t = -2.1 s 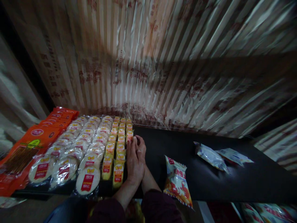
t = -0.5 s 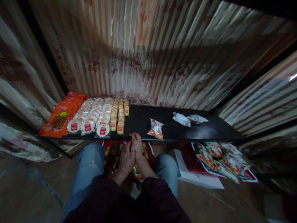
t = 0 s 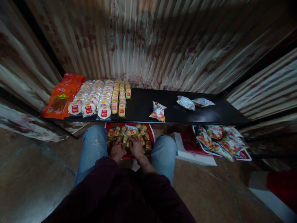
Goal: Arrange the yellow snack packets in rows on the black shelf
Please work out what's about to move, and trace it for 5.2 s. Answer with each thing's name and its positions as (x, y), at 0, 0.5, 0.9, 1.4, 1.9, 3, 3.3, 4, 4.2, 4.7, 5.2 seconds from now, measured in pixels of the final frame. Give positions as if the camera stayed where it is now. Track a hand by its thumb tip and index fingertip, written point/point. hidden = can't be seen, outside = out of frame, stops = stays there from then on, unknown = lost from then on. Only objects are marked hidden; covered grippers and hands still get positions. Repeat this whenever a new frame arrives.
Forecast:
left hand: (123, 145)/(123, 145) (125, 144)/(124, 140) (123, 142)/(123, 141) (121, 141)/(123, 138) (125, 134)/(123, 131) (125, 131)/(124, 130) (126, 131)/(125, 130) (128, 136)/(127, 134) (130, 136)/(128, 134) (128, 136)/(126, 135) (125, 136)/(125, 134)
right hand: (131, 141)/(128, 139) (134, 135)/(133, 129) (133, 133)/(132, 129) (142, 129)/(142, 126) (138, 130)/(140, 126) (128, 140)/(128, 133) (128, 141)/(130, 131) (132, 137)/(133, 131) (133, 137)/(133, 131) (132, 137)/(131, 133) (131, 138)/(130, 133)

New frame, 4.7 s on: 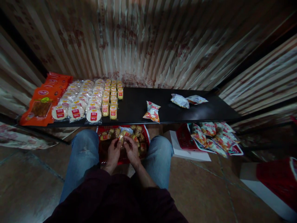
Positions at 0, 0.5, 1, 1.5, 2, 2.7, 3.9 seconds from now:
yellow snack packet with red label: (121, 139) (119, 139) (119, 139) (118, 139) (119, 135) (124, 137) (127, 134)
left hand: (120, 141)/(119, 139) (118, 141)/(118, 139) (118, 141)/(117, 140) (117, 142)/(117, 140) (120, 140)/(119, 138) (120, 143)/(122, 137) (123, 143)/(125, 136)
right hand: (124, 143)/(123, 138) (123, 144)/(122, 138) (125, 142)/(124, 137) (123, 143)/(121, 139) (124, 142)/(123, 138) (127, 141)/(128, 134) (130, 139)/(129, 133)

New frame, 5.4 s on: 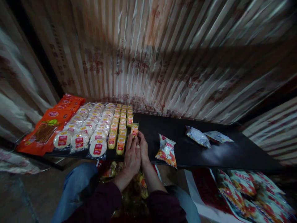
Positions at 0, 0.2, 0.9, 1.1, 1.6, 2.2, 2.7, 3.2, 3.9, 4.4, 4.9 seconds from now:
yellow snack packet with red label: (135, 131) (133, 128) (131, 127) (131, 127) (131, 126) (131, 126) (130, 126) (131, 125) (129, 128) stops
left hand: (138, 146)/(137, 138) (137, 143)/(136, 135) (137, 138)/(136, 132) (137, 138)/(136, 133) (136, 137)/(136, 130) (134, 137)/(133, 130) (135, 137)/(132, 129) (135, 137)/(135, 130) (137, 163)/(139, 153) (116, 187)/(118, 180) (121, 196)/(122, 181)
right hand: (136, 138)/(136, 132) (135, 136)/(135, 129) (133, 132)/(132, 128) (133, 132)/(131, 129) (135, 129)/(134, 125) (135, 131)/(132, 125) (135, 131)/(133, 125) (136, 131)/(134, 125) (139, 153)/(134, 146) (127, 189)/(122, 175) (128, 187)/(124, 175)

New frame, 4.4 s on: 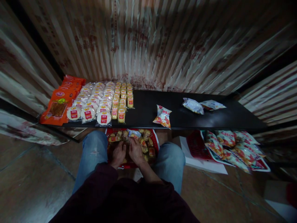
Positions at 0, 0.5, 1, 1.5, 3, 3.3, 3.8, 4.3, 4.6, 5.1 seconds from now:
yellow snack packet with red label: hidden hidden (125, 141) (126, 140) (134, 144) (133, 146) (132, 142) (134, 140) stops
left hand: (124, 146)/(125, 142) (128, 151)/(128, 142) (123, 144)/(123, 137) (125, 144)/(126, 139) (128, 149)/(129, 141) (129, 150)/(130, 148) (129, 147)/(129, 145) (131, 147)/(131, 141) (131, 147)/(132, 140) (134, 146)/(133, 141)
right hand: (132, 145)/(128, 137) (133, 145)/(129, 138) (131, 143)/(126, 137) (133, 139)/(129, 139) (140, 139)/(138, 137) (140, 139)/(136, 138) (137, 143)/(137, 138) (137, 145)/(137, 139) (138, 145)/(138, 138) (143, 144)/(140, 139)

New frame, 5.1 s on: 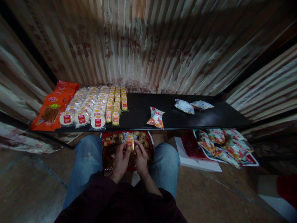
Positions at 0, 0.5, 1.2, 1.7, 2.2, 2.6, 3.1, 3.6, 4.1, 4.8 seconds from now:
yellow snack packet with red label: (130, 143) (131, 142) (129, 144) (128, 146) (129, 142) (130, 143) (132, 138) (131, 134) (130, 128) (130, 118)
left hand: (128, 148)/(128, 143) (131, 148)/(128, 143) (126, 146)/(128, 145) (125, 146)/(129, 146) (128, 147)/(127, 143) (128, 151)/(127, 141) (128, 147)/(128, 141) (127, 142)/(127, 136) (127, 137)/(126, 131) (127, 128)/(128, 121)
right hand: (137, 146)/(134, 141) (134, 147)/(135, 142) (136, 148)/(134, 143) (136, 148)/(134, 144) (134, 147)/(132, 142) (131, 148)/(133, 142) (134, 142)/(135, 136) (131, 140)/(133, 132) (131, 134)/(133, 127) (132, 122)/(132, 117)

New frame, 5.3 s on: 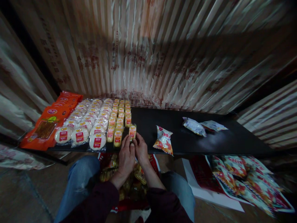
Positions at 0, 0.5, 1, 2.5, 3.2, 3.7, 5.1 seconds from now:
yellow snack packet with red label: (132, 133) (132, 127) (130, 125) (128, 124) (129, 127) stops
left hand: (132, 144)/(132, 136) (133, 138)/(132, 131) (132, 135)/(131, 129) (133, 135)/(132, 129) (135, 149)/(136, 142) (125, 181)/(129, 176) (124, 182)/(124, 169)
right hand: (134, 139)/(134, 132) (135, 134)/(133, 127) (132, 133)/(133, 126) (133, 132)/(130, 124) (136, 144)/(132, 135) (127, 182)/(122, 172) (131, 177)/(128, 170)

